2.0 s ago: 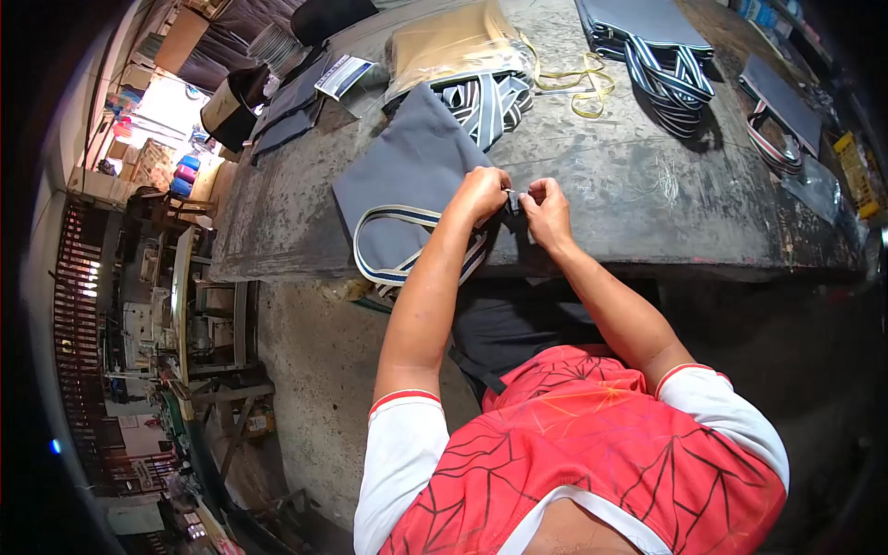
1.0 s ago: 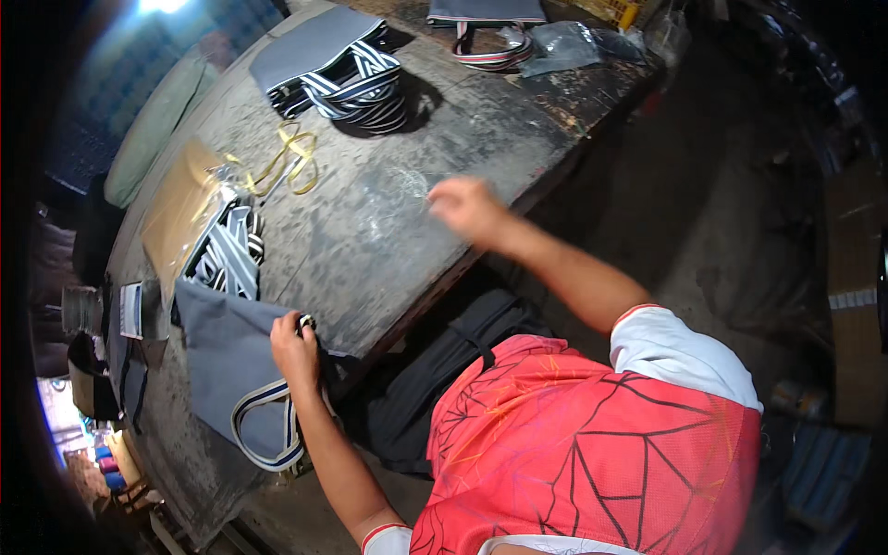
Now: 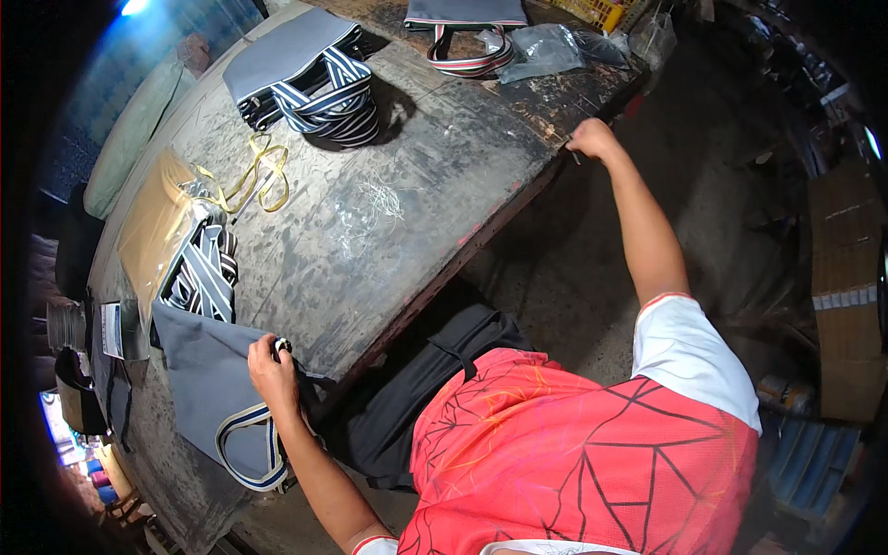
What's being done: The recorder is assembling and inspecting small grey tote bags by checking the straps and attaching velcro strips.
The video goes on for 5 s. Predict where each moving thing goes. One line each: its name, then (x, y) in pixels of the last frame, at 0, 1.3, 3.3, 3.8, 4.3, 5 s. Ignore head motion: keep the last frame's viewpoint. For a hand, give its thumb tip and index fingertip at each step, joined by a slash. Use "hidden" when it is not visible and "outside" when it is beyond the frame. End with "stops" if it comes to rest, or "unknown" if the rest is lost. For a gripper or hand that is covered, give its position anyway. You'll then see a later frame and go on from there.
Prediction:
small curved black strip: (573, 153) (459, 250) (300, 330) (367, 238) (601, 127) hidden
left hand: (279, 352)/(273, 340) (287, 337)/(281, 326) (288, 335)/(282, 326) (288, 336)/(283, 324) (288, 339)/(277, 333) (296, 343)/(280, 324)
right hand: (568, 151)/(583, 148) (471, 257)/(464, 248) (312, 327)/(312, 322) (381, 239)/(376, 231) (605, 116)/(601, 113) (590, 91)/(588, 86)

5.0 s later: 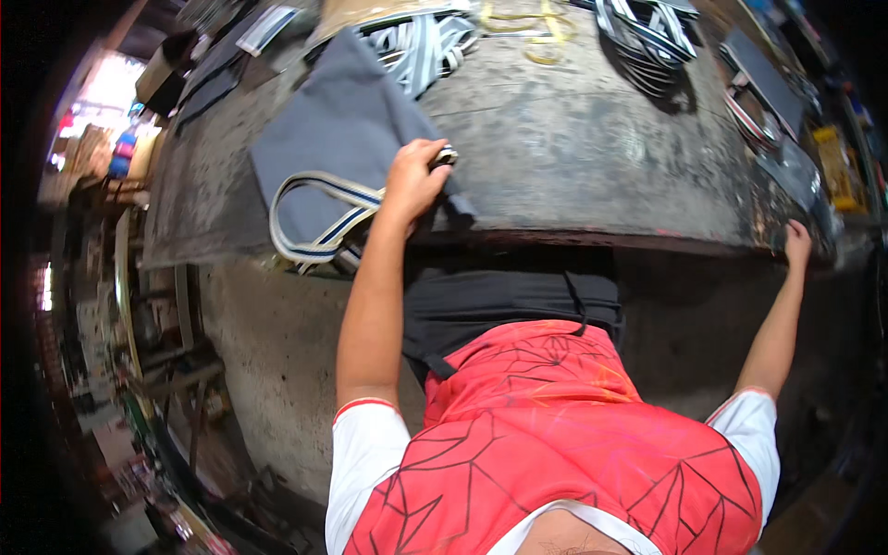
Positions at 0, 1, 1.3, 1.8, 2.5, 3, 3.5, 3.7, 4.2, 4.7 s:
grey tote bag with cream and navy striped straps: (340, 136) (321, 137) (321, 138) (321, 132) (319, 135) (320, 134) (306, 144) (306, 145) (303, 147) (302, 152)
left hand: (438, 175)/(438, 149) (432, 152)/(435, 143) (435, 153)/(440, 144) (441, 150)/(442, 144) (434, 146)/(429, 148) (443, 153)/(441, 151) (429, 143)/(420, 135) (437, 146)/(433, 144) (435, 154)/(431, 148) (434, 158)/(431, 150)
right hand: (776, 219)/(777, 215) (455, 148)/(457, 146) (446, 164)/(455, 149) (443, 159)/(457, 154) (444, 152)/(454, 151) (446, 153)/(455, 135) (439, 158)/(446, 136) (443, 158)/(446, 140) (438, 160)/(444, 134) (434, 162)/(431, 141)

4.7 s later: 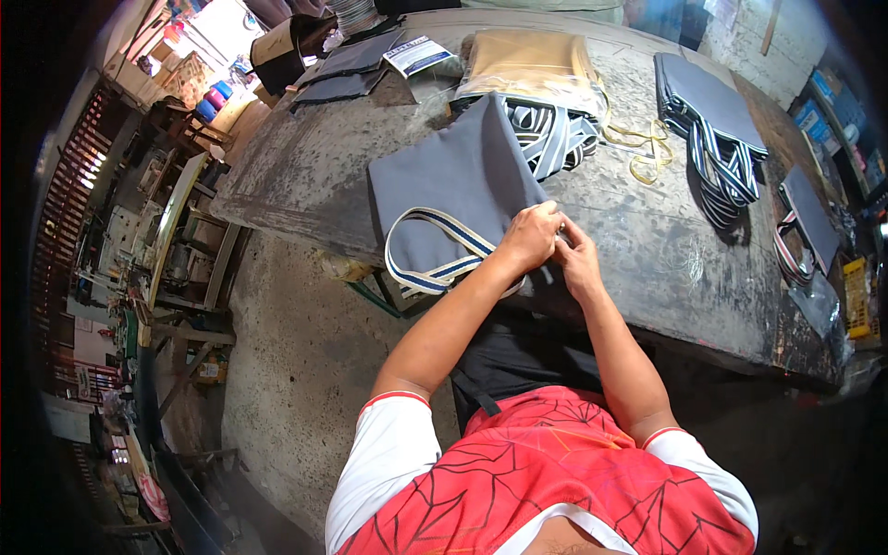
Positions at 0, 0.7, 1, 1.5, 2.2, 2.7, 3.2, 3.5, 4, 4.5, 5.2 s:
grey tote bag with cream and navy striped straps: (450, 180) (455, 176) (451, 177) (458, 176) (455, 179) (453, 179) (460, 177) (456, 178) (451, 177) (454, 182) (472, 192)
left hand: (558, 233)/(558, 225) (550, 218)/(546, 213) (544, 225)/(541, 225) (541, 236)/(534, 232) (541, 226)/(540, 224) (549, 236)/(548, 236) (546, 234)/(548, 230) (547, 234)/(548, 231) (536, 225)/(545, 203) (545, 235)/(559, 215) (551, 278)/(545, 242)
right hand: (554, 236)/(556, 217) (548, 232)/(550, 218) (547, 229)/(551, 222) (552, 230)/(554, 221) (552, 223)/(550, 223) (552, 225)/(557, 220) (552, 230)/(553, 220) (553, 226)/(553, 221) (554, 226)/(554, 216) (546, 229)/(550, 215) (571, 269)/(570, 244)

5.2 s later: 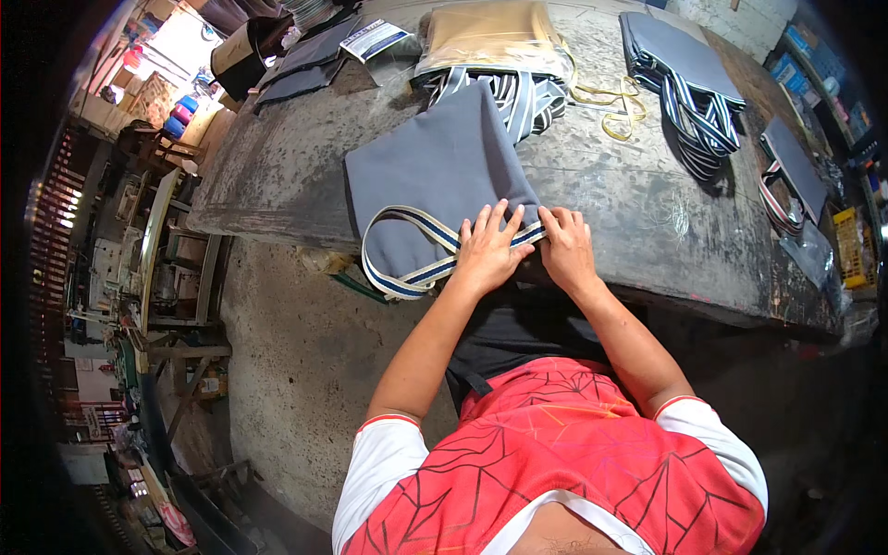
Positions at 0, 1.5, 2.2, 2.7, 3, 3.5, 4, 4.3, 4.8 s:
grey tote bag with cream and navy striped straps: (437, 169) (487, 185) (461, 172) (444, 194) (443, 199) (446, 203) (442, 189) (424, 153) (417, 157)
left hand: (529, 246)/(518, 210) (513, 90)/(497, 101) (534, 152)/(520, 138) (384, 280)/(360, 276) (403, 279)/(390, 274) (395, 284)/(395, 279) (384, 262)/(373, 258) (360, 213)/(348, 208) (382, 257)/(377, 261)
right hand: (548, 235)/(544, 209) (547, 250)/(554, 255) (542, 227)/(550, 215) (536, 205)/(544, 212) (549, 197)/(558, 180) (540, 210)/(552, 184) (541, 198)/(547, 179) (517, 161)/(525, 142) (493, 235)/(488, 213)

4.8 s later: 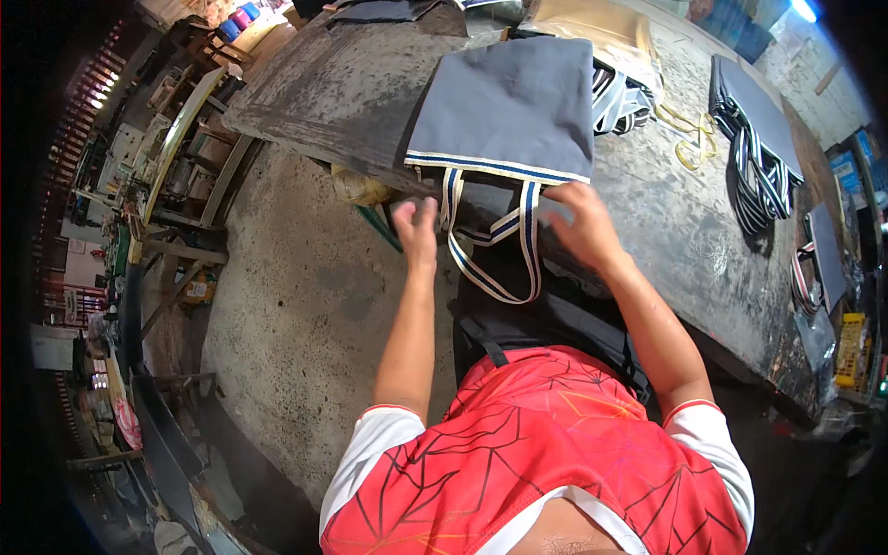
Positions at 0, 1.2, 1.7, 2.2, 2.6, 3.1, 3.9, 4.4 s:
grey tote bag with cream and navy striped straps: (508, 111) (521, 122) (519, 124) (516, 126) (516, 125) (515, 129) stops
left hand: (431, 198)/(423, 201) (418, 280)/(452, 274) (428, 279)/(440, 267) (422, 279)/(423, 271) (434, 294)/(426, 292) (442, 304)/(437, 289) (437, 296)/(440, 291) (478, 321)/(461, 295)
right hand: (557, 211)/(560, 188) (477, 284)/(466, 287) (522, 244)/(514, 247) (541, 250)/(529, 254) (534, 280)/(529, 275) (531, 290)/(530, 279) (531, 297)/(526, 292) (517, 293)/(542, 267)

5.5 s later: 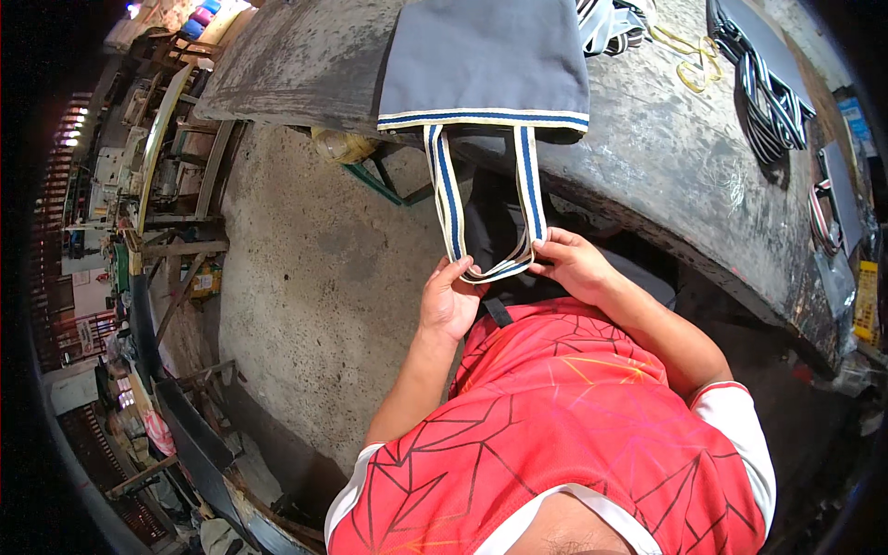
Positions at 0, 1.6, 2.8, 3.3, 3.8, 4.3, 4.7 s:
grey tote bag with cream and navy striped straps: (486, 61) (485, 62) (488, 91) (513, 22) hidden hidden (869, 192)
left hand: (458, 259)/(461, 256) (479, 287)/(472, 281) (397, 175)/(400, 176) (257, 46)/(292, 37) unknown
right hand: (537, 238)/(533, 240) (522, 269)/(509, 259) (589, 142)/(590, 144) (714, 25)/(697, 5) unknown

